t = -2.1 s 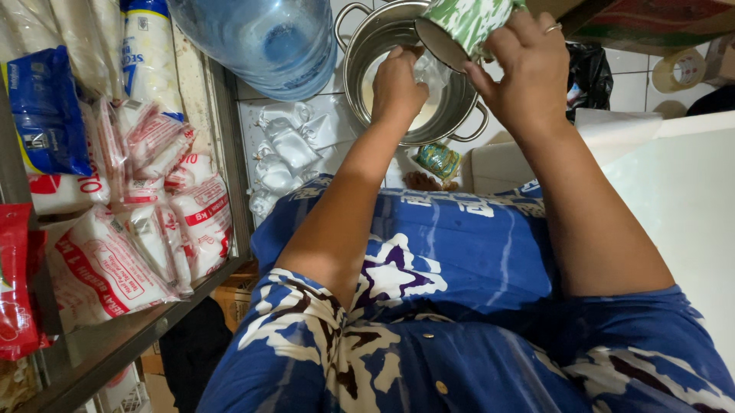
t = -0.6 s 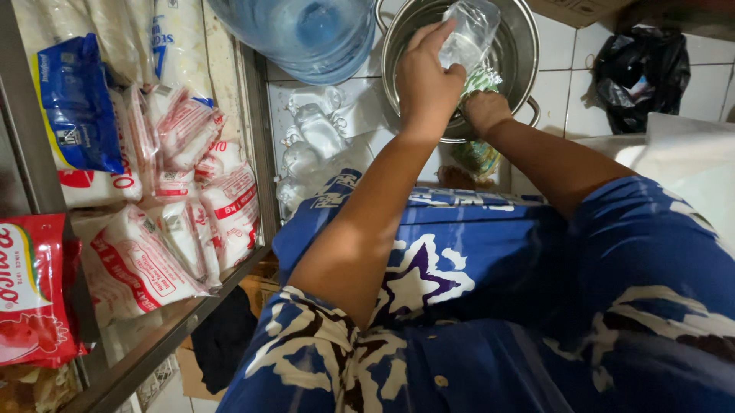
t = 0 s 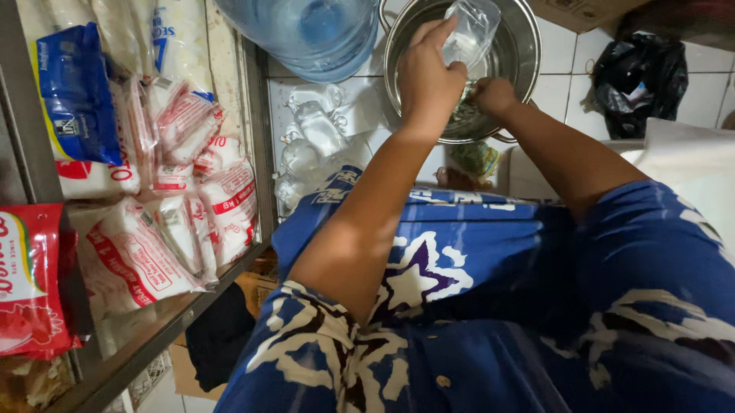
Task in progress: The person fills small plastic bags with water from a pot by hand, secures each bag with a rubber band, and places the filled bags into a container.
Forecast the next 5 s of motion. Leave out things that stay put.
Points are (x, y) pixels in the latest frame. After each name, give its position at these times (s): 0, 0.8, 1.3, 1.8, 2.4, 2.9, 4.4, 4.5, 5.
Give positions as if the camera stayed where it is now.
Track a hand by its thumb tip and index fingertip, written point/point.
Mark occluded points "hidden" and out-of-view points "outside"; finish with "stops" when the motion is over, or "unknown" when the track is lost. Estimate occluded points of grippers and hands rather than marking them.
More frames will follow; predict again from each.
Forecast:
green and white enamel mug: (469, 96) (544, 17) (590, 8) (571, 17) (578, 21) (584, 20) (575, 24) stops
small clear plastic bag: (470, 34) (476, 31) (486, 42) (487, 52) (493, 53) stops
left hand: (453, 66)/(460, 14) (461, 65)/(474, 14) (468, 74)/(482, 27) (469, 78)/(488, 31) (474, 84)/(494, 36) stops
right hand: (462, 102)/(468, 100) (589, 41)/(581, 54) (637, 40)/(627, 59) (613, 46)/(615, 70) (609, 50)/(615, 74) (608, 52)/(615, 73) (583, 56)/(598, 71) (581, 58)/(597, 71) (569, 60)/(587, 74)

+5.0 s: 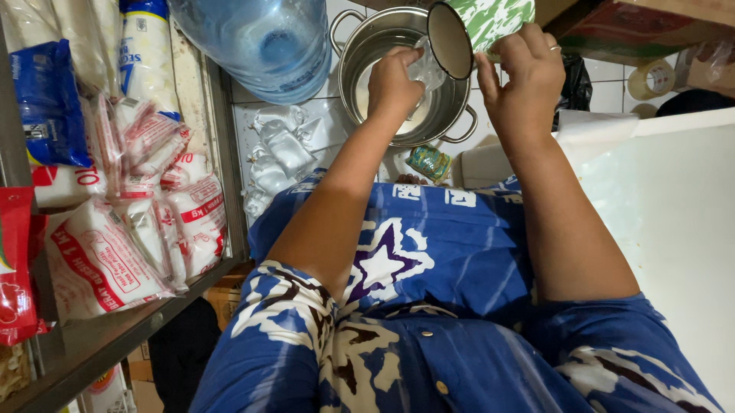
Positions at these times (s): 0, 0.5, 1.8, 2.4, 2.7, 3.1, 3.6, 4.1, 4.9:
green and white enamel mug: (478, 29) (471, 28) (425, 112) (418, 94) (413, 103) (420, 96) (458, 33) (483, 27) (472, 30)
small clear plastic bag: (427, 67) (427, 67) (411, 60) (404, 54) (403, 59) (405, 64) (410, 61) (420, 63) (422, 70)
left hand: (420, 88)/(427, 51) (419, 89)/(420, 76) (399, 81)/(400, 45) (392, 84)/(389, 50) (392, 83)/(388, 51) (393, 84)/(394, 47) (395, 80)/(401, 45) (405, 87)/(414, 51) (407, 87)/(413, 49)
right hand: (482, 58)/(497, 67) (466, 60)/(484, 74) (436, 121)/(435, 117) (416, 119)/(416, 123) (408, 125)/(406, 125) (417, 107)/(426, 109) (488, 36)/(494, 42) (519, 29)/(521, 36) (508, 30)/(515, 42)

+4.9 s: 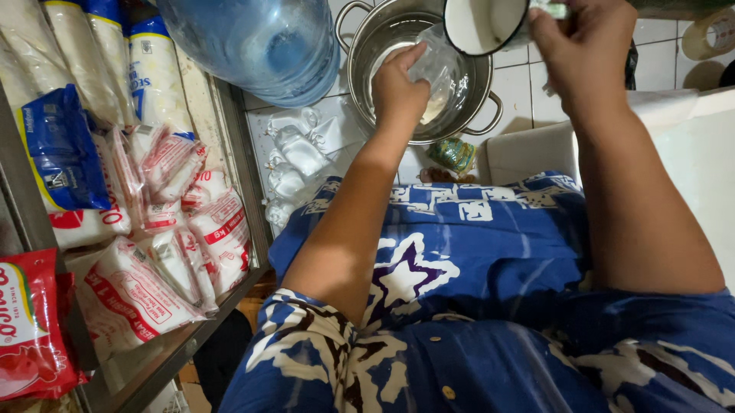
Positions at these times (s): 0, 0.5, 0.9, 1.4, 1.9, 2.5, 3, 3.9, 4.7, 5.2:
green and white enamel mug: (491, 21) (468, 41) (439, 93) (420, 127) stops
small clear plastic bag: (436, 67) (415, 59) (421, 80) (425, 62) (447, 84) (453, 104) (458, 113) (446, 123) (473, 128) (519, 252)
left hand: (421, 87)/(425, 44) (403, 90)/(404, 47) (409, 95)/(411, 54) (411, 94)/(414, 54) (441, 85)/(442, 54) (450, 89)/(458, 89) (441, 99)/(456, 64) (463, 121)/(481, 75) (470, 117)/(479, 108) (571, 280)/(624, 278)
right hand: (534, 16)/(543, 30) (466, 50)/(476, 43) (437, 111)/(442, 112) (443, 28)/(437, 19) (457, 86)/(473, 77) (467, 106)/(479, 74) (450, 97)/(463, 92) (445, 120)/(452, 122) (495, 157)/(491, 112) (455, 292)/(484, 306)

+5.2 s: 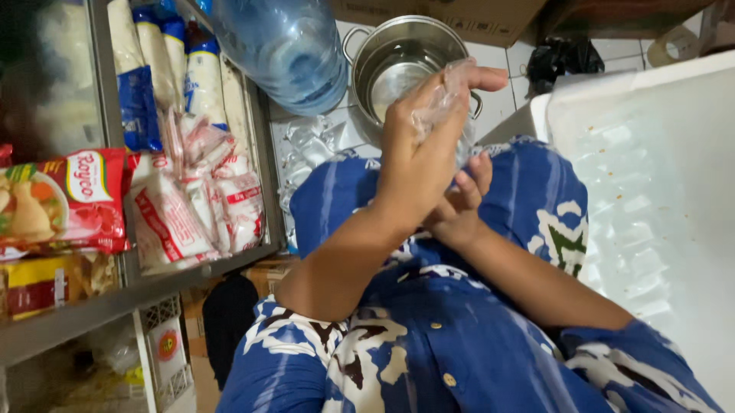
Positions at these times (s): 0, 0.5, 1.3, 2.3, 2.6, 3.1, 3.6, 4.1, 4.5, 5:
small clear plastic bag: (452, 124) (456, 219) (444, 253) (446, 239) (446, 253) (439, 232) (428, 234) (435, 245) (437, 228) (446, 238)
left hand: (466, 98)/(500, 94) (471, 201)/(512, 185) (434, 256)/(496, 269) (429, 244)/(473, 243) (474, 273)/(488, 272) (430, 231)/(463, 247) (429, 230)/(429, 263) (413, 233)/(416, 266) (418, 232)/(420, 260) (457, 240)/(484, 239)
right hand: (425, 204)/(443, 198) (481, 240)/(473, 194) (451, 281)/(468, 203) (475, 247)/(447, 207) (453, 225)/(430, 235) (468, 240)/(451, 199) (440, 224)/(445, 195) (456, 267)/(430, 219) (478, 223)/(418, 220) (452, 212)/(433, 211)

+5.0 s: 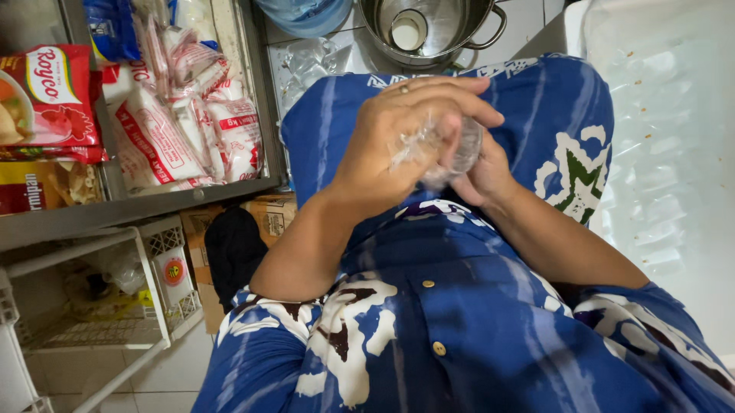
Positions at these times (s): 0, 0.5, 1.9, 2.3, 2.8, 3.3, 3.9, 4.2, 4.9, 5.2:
small clear plastic bag: (450, 147) (427, 136) (451, 62) (453, 88) (416, 167) (420, 197) (418, 229) (409, 208) (405, 252) (428, 233)
yellow rubber band: hidden hidden hidden hidden (526, 66) (453, 155) hidden hidden hidden hidden
left hand: (461, 122)/(493, 133) (420, 104)/(412, 150) (430, 22)/(401, 104) (426, 53)/(402, 128) (410, 146)/(401, 188) (430, 166)/(420, 202) (391, 156)/(434, 165) (349, 134)/(382, 173) (403, 187)/(418, 205) (353, 139)/(383, 185)
right hand: (461, 127)/(439, 128) (464, 118)/(446, 106) (478, 127)/(482, 124) (504, 84)/(499, 80) (525, 82)/(541, 73) (459, 166)/(467, 157) (412, 109)/(412, 117) (410, 250)/(371, 207) (413, 154)/(408, 142) (438, 173)/(389, 210)

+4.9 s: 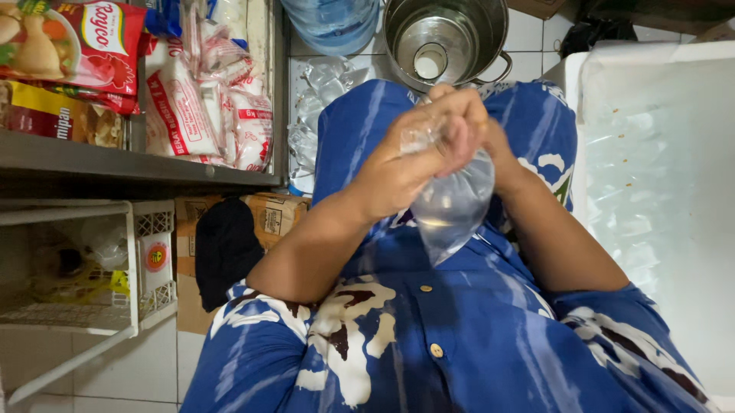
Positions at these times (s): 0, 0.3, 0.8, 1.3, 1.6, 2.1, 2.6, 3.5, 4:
small clear plastic bag: (452, 197) (473, 186) (438, 154) (468, 166) (437, 107) (471, 194) (424, 119) (441, 213) (433, 121)
left hand: (467, 128)/(466, 161) (424, 87)/(434, 143) (450, 121)/(445, 155) (417, 73)/(425, 130) (416, 79)/(418, 126) (479, 131)/(468, 163) (421, 100)/(423, 126) (410, 91)/(417, 143) (382, 90)/(406, 119)
right hand: (442, 145)/(436, 136) (467, 159)/(416, 189) (477, 237)/(448, 223) (455, 111)/(435, 127) (466, 159)/(421, 184) (422, 168)/(433, 159) (452, 174)/(430, 184) (466, 109)/(464, 113) (410, 170)/(411, 170)

